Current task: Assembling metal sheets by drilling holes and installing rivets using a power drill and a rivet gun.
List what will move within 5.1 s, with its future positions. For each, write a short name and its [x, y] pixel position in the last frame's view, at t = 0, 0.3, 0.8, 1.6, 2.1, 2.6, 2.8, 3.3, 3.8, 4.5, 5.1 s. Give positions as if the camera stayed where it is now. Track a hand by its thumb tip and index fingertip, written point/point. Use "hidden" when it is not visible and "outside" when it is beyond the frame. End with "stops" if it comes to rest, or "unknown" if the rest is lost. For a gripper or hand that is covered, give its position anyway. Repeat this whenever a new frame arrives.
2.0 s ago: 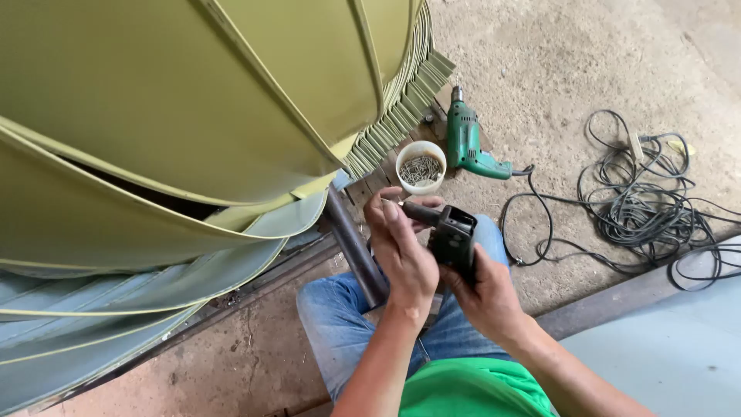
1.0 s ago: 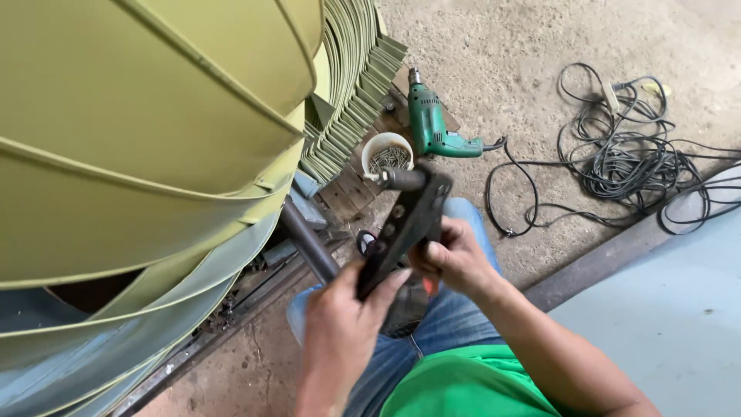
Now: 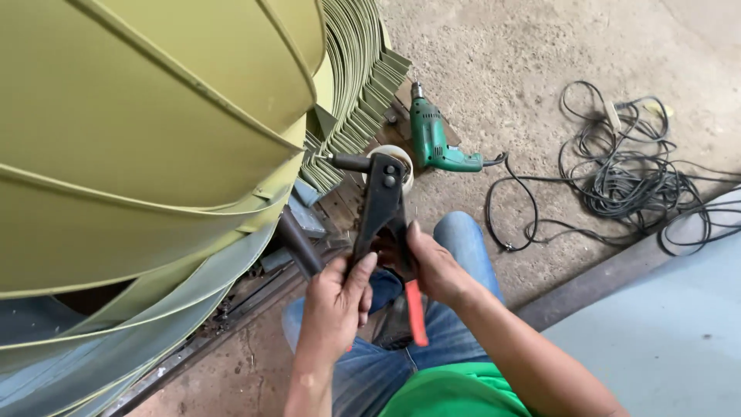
black rivet gun with red handles: [384, 226] [368, 223] [358, 164] [291, 188] [296, 192] stops
round assembly of curved olive metal sheets: [133, 156] [133, 156] [133, 156] [133, 156] [63, 178] [22, 222] [27, 225] [18, 197] [41, 194] [58, 230] [53, 236]
left hand: [370, 257]/[378, 269] [377, 254]/[386, 282] [372, 337]/[366, 322] [277, 321]/[286, 318] [235, 270]/[243, 257] [155, 286]/[164, 232] [151, 289]/[160, 229] [148, 281]/[158, 224] [101, 314]/[105, 272] [161, 276]/[164, 258] [215, 254]/[195, 235]
right hand: [411, 226]/[376, 242] [427, 203]/[382, 216] [373, 167]/[397, 144] [364, 171]/[381, 137] [360, 183]/[365, 176] [332, 212]/[337, 206] [314, 220]/[320, 214] [287, 237]/[306, 217] [285, 174]/[291, 131] [275, 122]/[260, 117] [258, 205]/[259, 191]

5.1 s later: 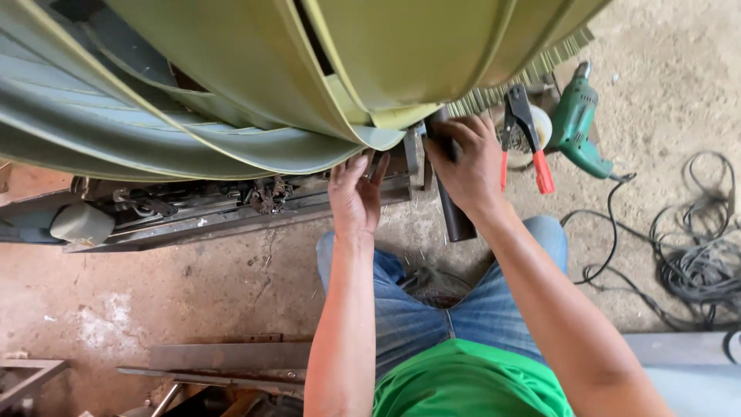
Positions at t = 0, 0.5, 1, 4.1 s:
round assembly of curved olive metal sheets: [272, 64] [283, 89] [285, 106] [317, 120]
left hand: [359, 163]/[341, 138] [350, 153]/[352, 133] [361, 142]/[367, 125] [361, 122]/[383, 101]
right hand: [429, 140]/[437, 128] [405, 134]/[410, 125] [402, 132]/[412, 110] [422, 93]/[429, 89]

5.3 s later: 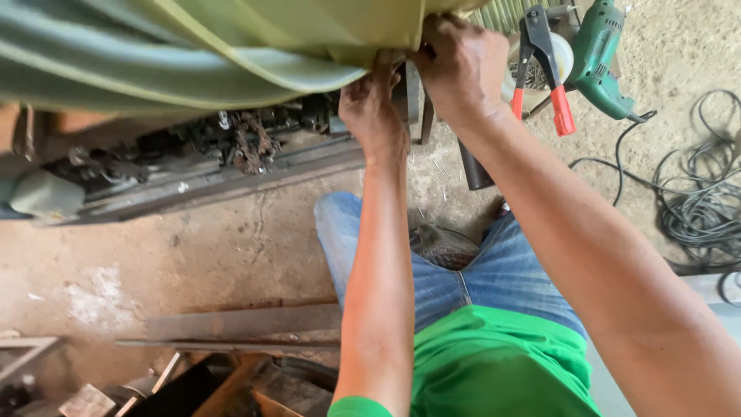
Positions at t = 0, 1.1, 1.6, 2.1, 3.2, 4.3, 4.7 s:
green power drill: [597, 52] [582, 79] [613, 54] [699, 182] [450, 187] [449, 190] [454, 186]
round assembly of curved olive metal sheets: [232, 35] [303, 23] [273, 24] [241, 20] [209, 19] [225, 13] [231, 12]
left hand: [384, 57]/[371, 46] [382, 108]/[357, 88] [371, 102]/[341, 86] [357, 77]/[323, 63] [363, 72]/[338, 53] [362, 82]/[327, 79] [362, 82]/[333, 72]
right hand: [407, 44]/[419, 30] [564, 127]/[602, 68] [598, 76]/[633, 51] outside [435, 229]/[485, 183] [432, 223]/[478, 174] [435, 224]/[483, 172]

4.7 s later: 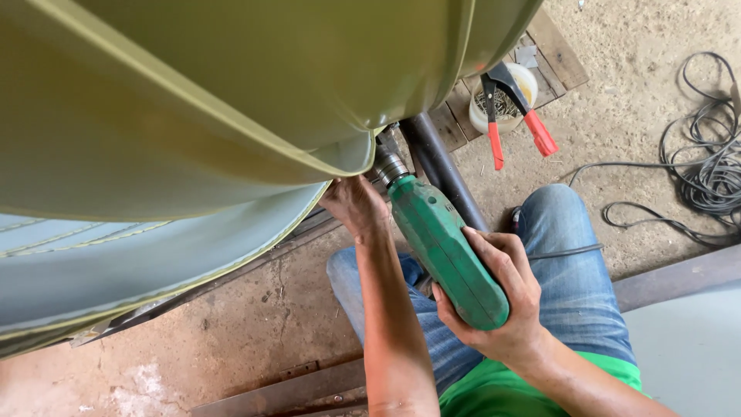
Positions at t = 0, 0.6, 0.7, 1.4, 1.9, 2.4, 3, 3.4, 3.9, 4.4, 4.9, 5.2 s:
black rivet gun with red handles: [507, 95] [507, 95] [507, 95] [507, 95] [507, 95] [507, 95] [514, 97] [551, 95] [392, 303] [368, 228] [390, 215] [391, 215]
green power drill: [446, 248] [442, 246] [441, 246] [457, 270] [675, 124] [564, 79] [544, 78] stops
round assembly of curved olive metal sheets: [208, 127] [208, 117] [206, 118] [202, 108] [281, 49] [322, 16] [318, 53] [216, 106] [154, 134] [157, 130] [196, 116] [198, 119]
left hand: [341, 154]/[314, 145] [339, 151]/[323, 140] [343, 149]/[327, 140] [340, 152]/[322, 158] [349, 162]/[319, 154] [336, 195]/[323, 176] [346, 180]/[326, 157] [339, 165]/[311, 152] [338, 153]/[315, 150] [345, 169]/[341, 154] [342, 169]/[340, 153] [342, 175]/[342, 155]
right hand: [438, 285]/[470, 230] [434, 282]/[465, 228] [432, 283]/[464, 227] [447, 299]/[481, 242] [638, 163]/[703, 123] [535, 108]/[566, 73] [488, 111]/[524, 96] [519, 108]/[543, 105] [393, 293]/[386, 251] [368, 225]/[366, 215] [376, 224]/[375, 209] [378, 228]/[375, 210]

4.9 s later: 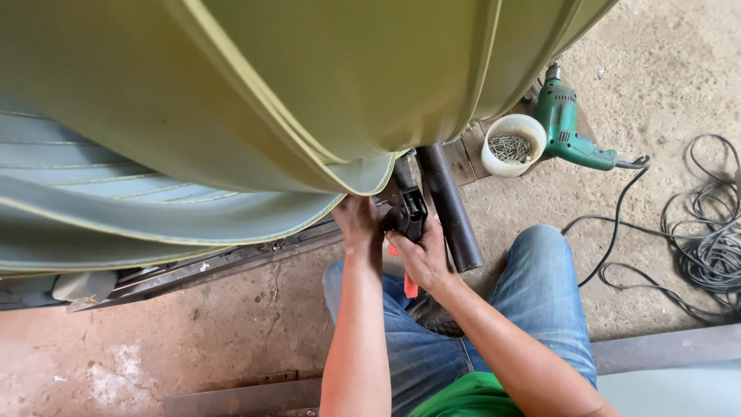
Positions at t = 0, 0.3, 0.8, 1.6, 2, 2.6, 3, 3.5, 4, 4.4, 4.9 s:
black rivet gun with red handles: [411, 222] [413, 222] [391, 233] [379, 239] [380, 228] [376, 214] [381, 222] [379, 233] [395, 238] [395, 236] [396, 229]
round assembly of curved olive metal sheets: [261, 110] [263, 113] [241, 118] [241, 136] [252, 129] [264, 127] stops
left hand: [366, 180]/[367, 165] [365, 185]/[369, 167] [343, 187]/[336, 174] [355, 183]/[345, 173] [353, 185]/[343, 173] [395, 233]/[367, 186] [399, 230]/[370, 198] [380, 226]/[352, 192] [399, 226]/[361, 197] [395, 225]/[369, 199] [394, 226]/[356, 193]
right hand: [391, 234]/[392, 220] [392, 237]/[392, 220] [386, 242]/[386, 224] [385, 239]/[384, 223] [375, 220]/[383, 221] [377, 228]/[378, 206] [386, 243]/[407, 195] [400, 266]/[405, 222] [410, 268]/[411, 226] [410, 265]/[409, 227] [413, 262]/[424, 223]

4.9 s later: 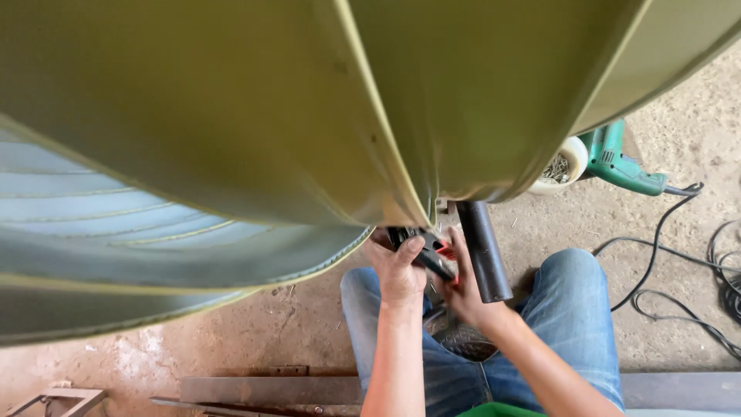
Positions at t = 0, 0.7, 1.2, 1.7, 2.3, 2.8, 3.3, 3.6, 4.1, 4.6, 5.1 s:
black rivet gun with red handles: [426, 253] [424, 244] [422, 245] [419, 247] [412, 232] [465, 271] [485, 292] [502, 296] [544, 282] [491, 271] [491, 275]
round assembly of curved olive metal sheets: [307, 133] [307, 133] [307, 133] [307, 133] [307, 133] [285, 128] [280, 111] [287, 113] [288, 102] stops
left hand: [421, 242]/[381, 200] [423, 238]/[396, 207] [421, 240]/[388, 205] [420, 235]/[388, 200] [411, 238]/[369, 194] [369, 205]/[373, 185] [373, 194]/[366, 179] [387, 192]/[370, 172] [460, 249]/[465, 238] [485, 280]/[479, 278] [495, 296]/[475, 281]
right hand: [434, 276]/[451, 236] [432, 261]/[442, 243] [430, 264]/[437, 241] [441, 271]/[452, 233] [426, 250]/[441, 246] [477, 320]/[500, 339] [488, 318]/[485, 335] [502, 317]/[486, 318] [555, 335]/[539, 333] [566, 192]/[568, 188] [530, 169]/[528, 172]

